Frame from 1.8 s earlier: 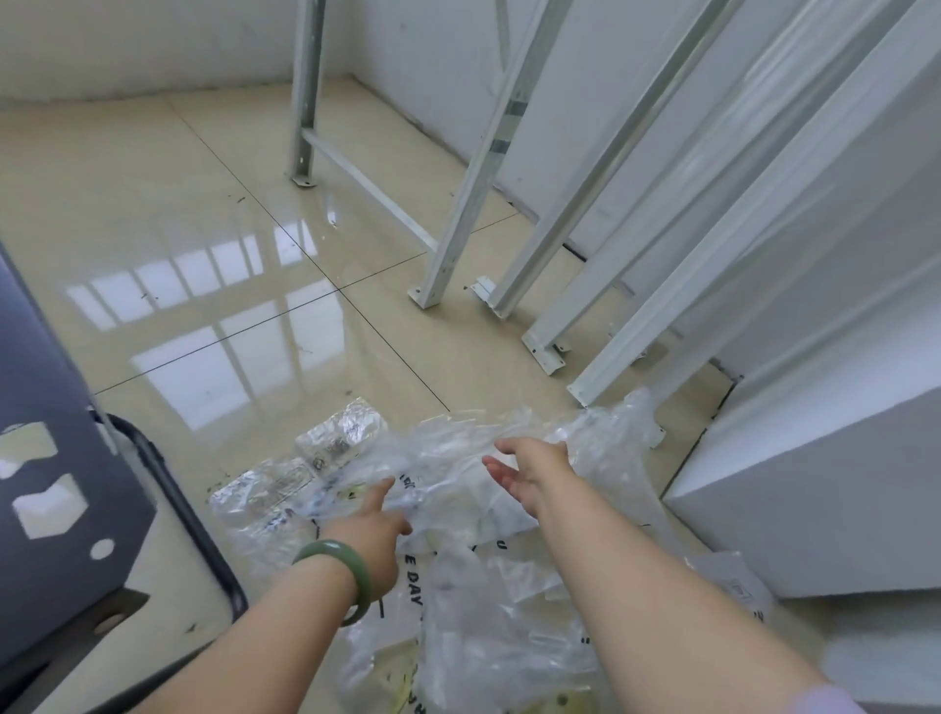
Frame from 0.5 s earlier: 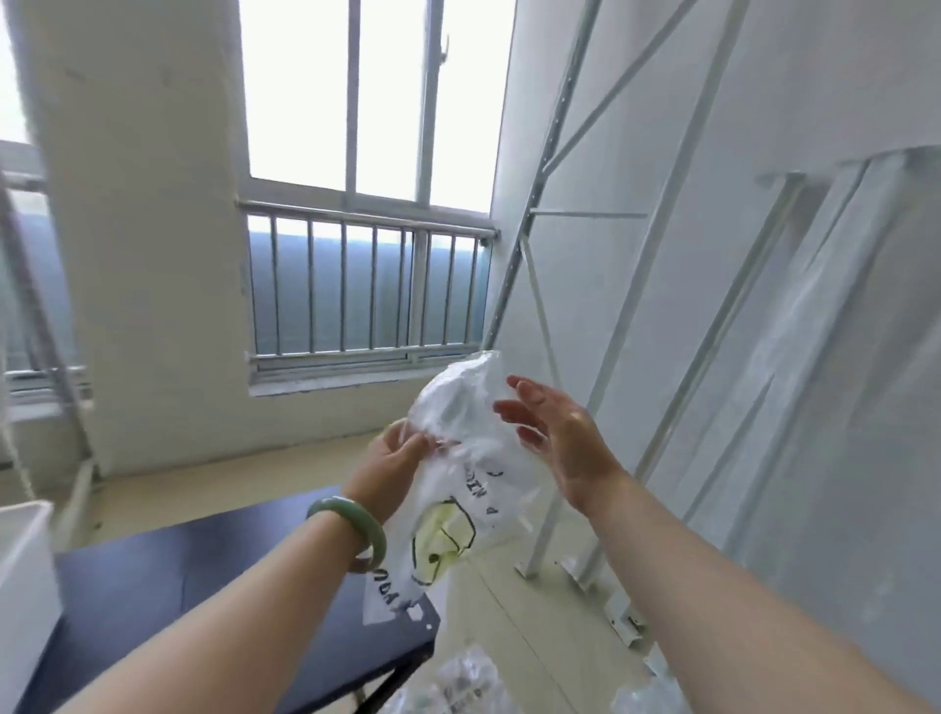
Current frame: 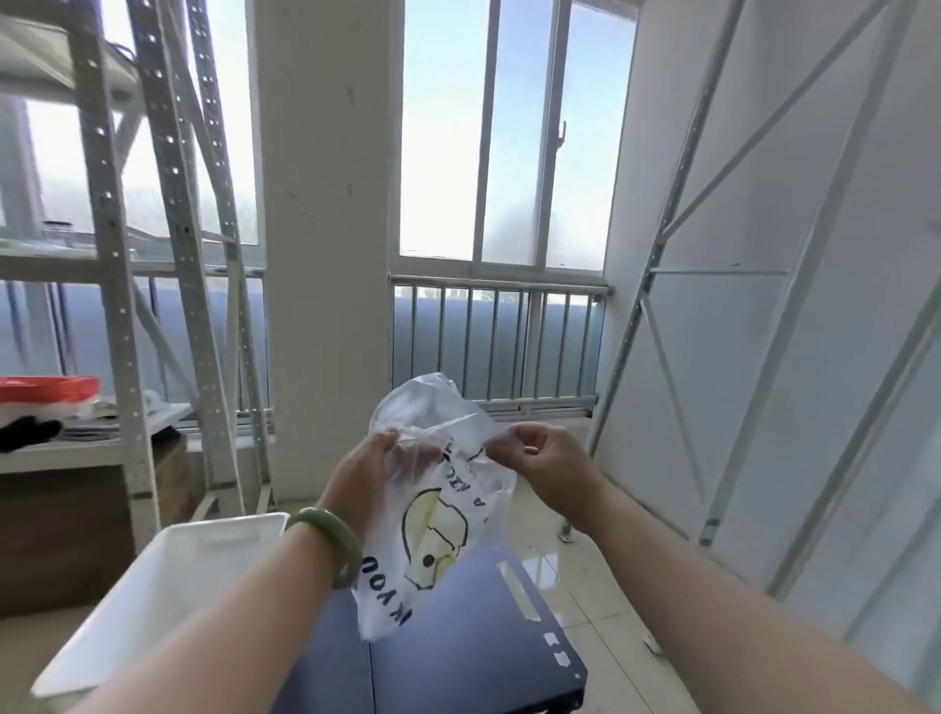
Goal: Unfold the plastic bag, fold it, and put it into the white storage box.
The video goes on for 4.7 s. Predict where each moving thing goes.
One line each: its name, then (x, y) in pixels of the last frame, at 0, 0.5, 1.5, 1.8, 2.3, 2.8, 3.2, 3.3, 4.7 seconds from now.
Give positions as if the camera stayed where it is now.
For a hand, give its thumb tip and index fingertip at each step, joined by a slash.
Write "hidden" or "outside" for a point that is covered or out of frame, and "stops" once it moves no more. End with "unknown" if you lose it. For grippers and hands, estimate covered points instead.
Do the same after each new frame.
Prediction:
translucent smiley-face plastic bag: (434, 501) (371, 473) (381, 548) (368, 549) (403, 548) (409, 617) (406, 567) (412, 567) (384, 537)
left hand: (396, 426)/(416, 441) (229, 445)/(219, 447) (328, 430)/(331, 430) (300, 437)/(302, 434) (282, 462)/(289, 461) (414, 470)/(410, 469) (310, 463)/(308, 464) (314, 467)/(312, 465) (190, 442)/(216, 450)
right hand: (482, 449)/(483, 439) (484, 373)/(477, 382) (458, 462)/(460, 421) (439, 464)/(442, 450) (493, 396)/(485, 412) (389, 434)/(390, 428) (502, 438)/(496, 437) (468, 448)/(467, 443) (488, 429)/(472, 439)

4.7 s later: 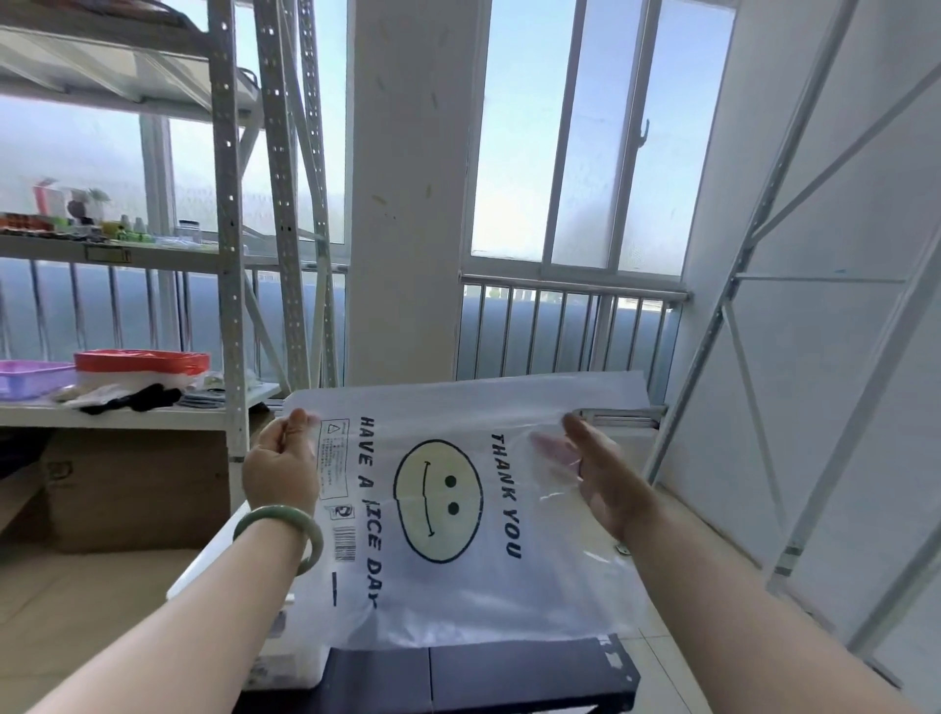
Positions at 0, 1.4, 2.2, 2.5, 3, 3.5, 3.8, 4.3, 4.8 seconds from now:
translucent smiley-face plastic bag: (456, 505) (478, 515) (508, 550) (505, 572) (503, 577) (518, 542) (534, 539) stops
left hand: (298, 407)/(316, 416) (373, 411)/(370, 414) (406, 442)/(396, 445) (424, 435)/(428, 428) (421, 414)/(416, 410) (386, 484)/(376, 461) (381, 466)/(360, 465) (355, 436)/(343, 439) (346, 417)/(332, 392)
right hand: (558, 416)/(540, 428) (544, 391)/(575, 386) (557, 421)/(549, 424) (570, 433)/(588, 405) (538, 420)/(547, 434) (611, 413)/(617, 416) (636, 419)/(640, 422) (654, 420)/(655, 430) (676, 410)/(663, 429)

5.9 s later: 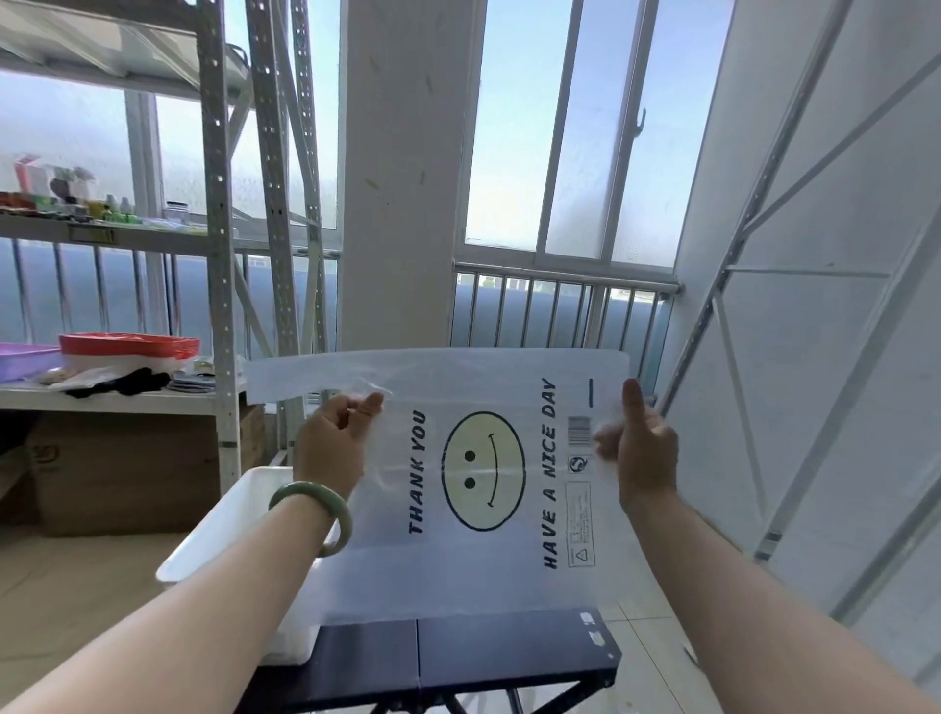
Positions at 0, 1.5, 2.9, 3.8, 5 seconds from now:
translucent smiley-face plastic bag: (473, 478) (464, 477) (485, 483) (484, 496) (469, 576)
left hand: (380, 387)/(375, 416) (373, 420)/(376, 421) (414, 451)/(369, 418) (414, 454)/(415, 449) (403, 526)/(402, 530)
right hand: (626, 384)/(600, 433) (593, 430)/(592, 429) (557, 395)/(552, 394) (543, 451)/(539, 451) (529, 521)/(530, 532)

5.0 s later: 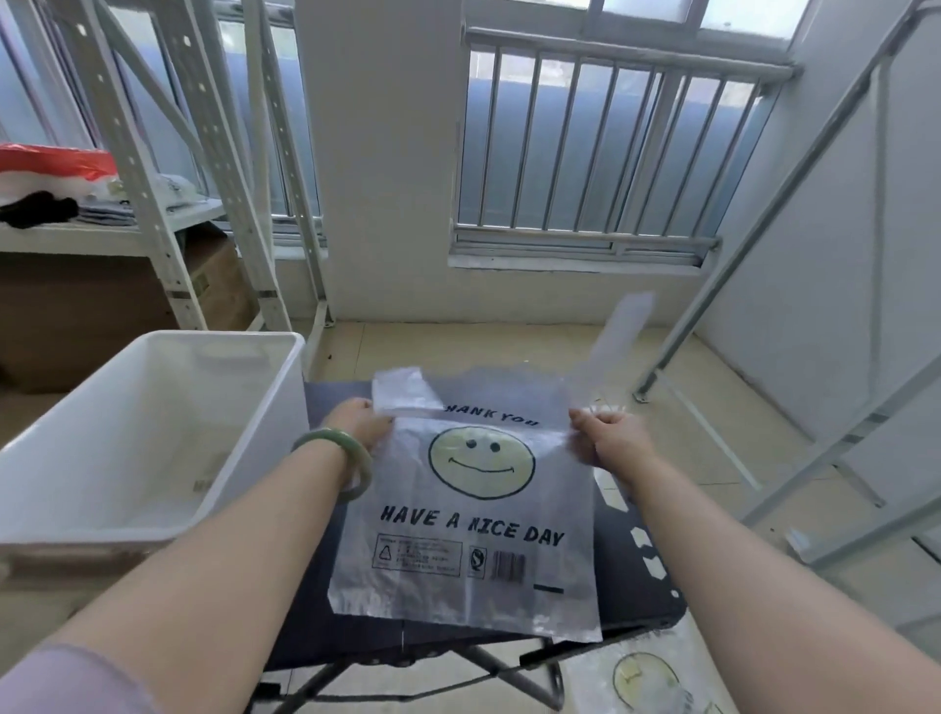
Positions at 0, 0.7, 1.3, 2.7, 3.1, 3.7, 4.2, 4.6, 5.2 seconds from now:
translucent smiley-face plastic bag: (478, 486) (444, 486) (437, 478) (457, 502) (446, 492) (453, 467) (473, 470) (468, 477) (477, 467)
left hand: (383, 417)/(379, 425) (487, 522)/(451, 473) (420, 488)/(407, 444) (432, 529)/(424, 477) (423, 512)/(422, 468) (422, 537)/(465, 510) (417, 534)/(446, 538) (388, 500)/(406, 500) (368, 514)/(394, 476)
right hand: (567, 412)/(568, 428) (583, 465)/(572, 484) (444, 461)/(459, 422) (517, 444)/(538, 417) (603, 442)/(638, 423) (550, 470)/(540, 442) (588, 508)/(553, 460) (619, 515)/(582, 444) (568, 470)/(552, 466)

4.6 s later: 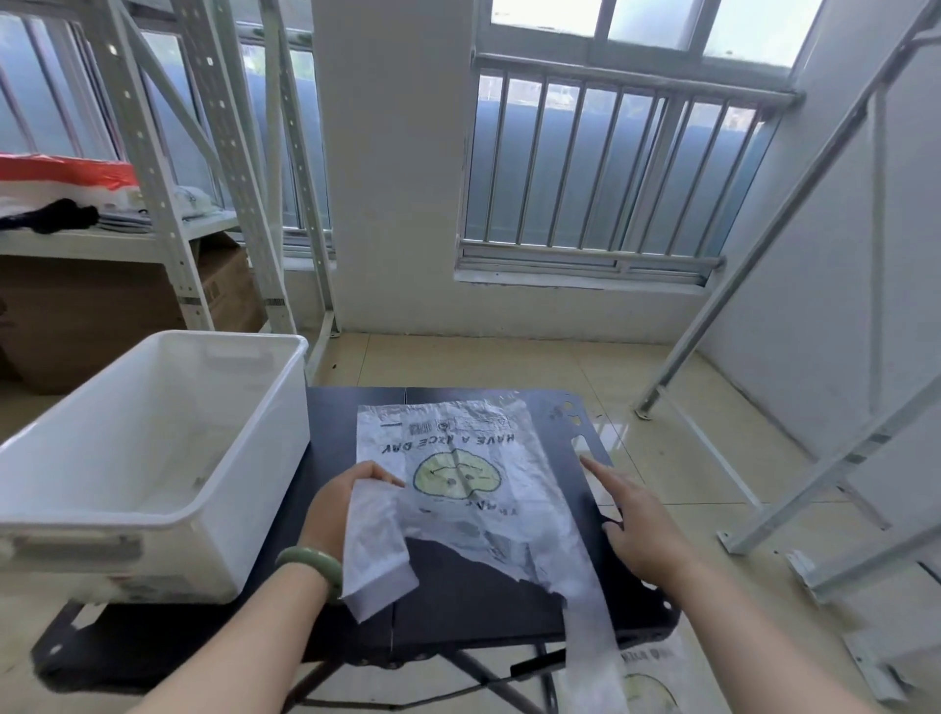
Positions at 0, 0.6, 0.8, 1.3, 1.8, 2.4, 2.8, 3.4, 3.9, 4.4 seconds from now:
translucent smiley-face plastic bag: (462, 480) (472, 471) (476, 464) (480, 458) (480, 472) (470, 483) (468, 482) (463, 482) (474, 469) (452, 467)
left hand: (383, 501)/(399, 500) (362, 515)/(389, 478) (409, 525)/(412, 470) (411, 505)/(432, 454) (387, 487)/(392, 514) (374, 467)/(342, 443) (460, 515)/(425, 463) (472, 533)/(479, 513) (470, 547)/(481, 477) (411, 483)/(432, 489)
right hand: (613, 523)/(576, 451) (561, 476)/(546, 472) (571, 478)/(557, 465) (560, 460)/(570, 456) (571, 483)/(572, 520) (576, 475)/(604, 486) (498, 493)/(527, 452) (573, 500)/(582, 468) (533, 486)/(534, 494) (541, 429)/(528, 461)

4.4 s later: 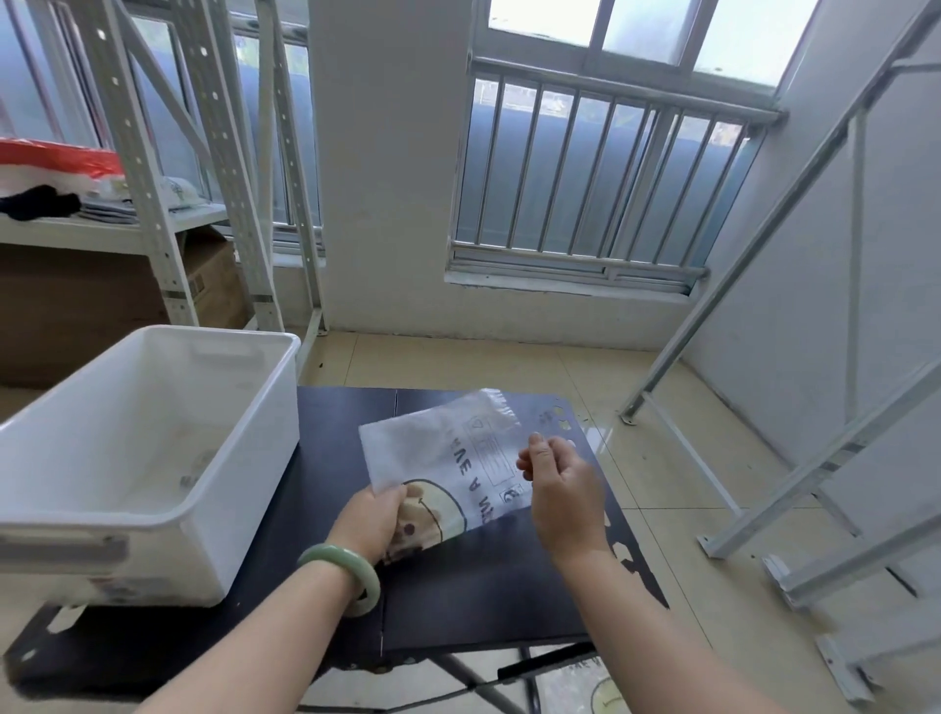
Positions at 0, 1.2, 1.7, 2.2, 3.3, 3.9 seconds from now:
translucent smiley-face plastic bag: (445, 471) (444, 505) (463, 522) (460, 520) (448, 511) (452, 499)
left hand: (403, 486)/(423, 493) (412, 494)/(408, 439) (437, 544)/(451, 492) (449, 541)/(453, 492) (407, 492)/(384, 519) (412, 498)/(422, 485)
right hand: (535, 434)/(521, 466) (485, 476)/(503, 437) (509, 459)/(510, 436) (482, 462)/(495, 435) (482, 508)/(505, 468) (487, 501)/(513, 458)

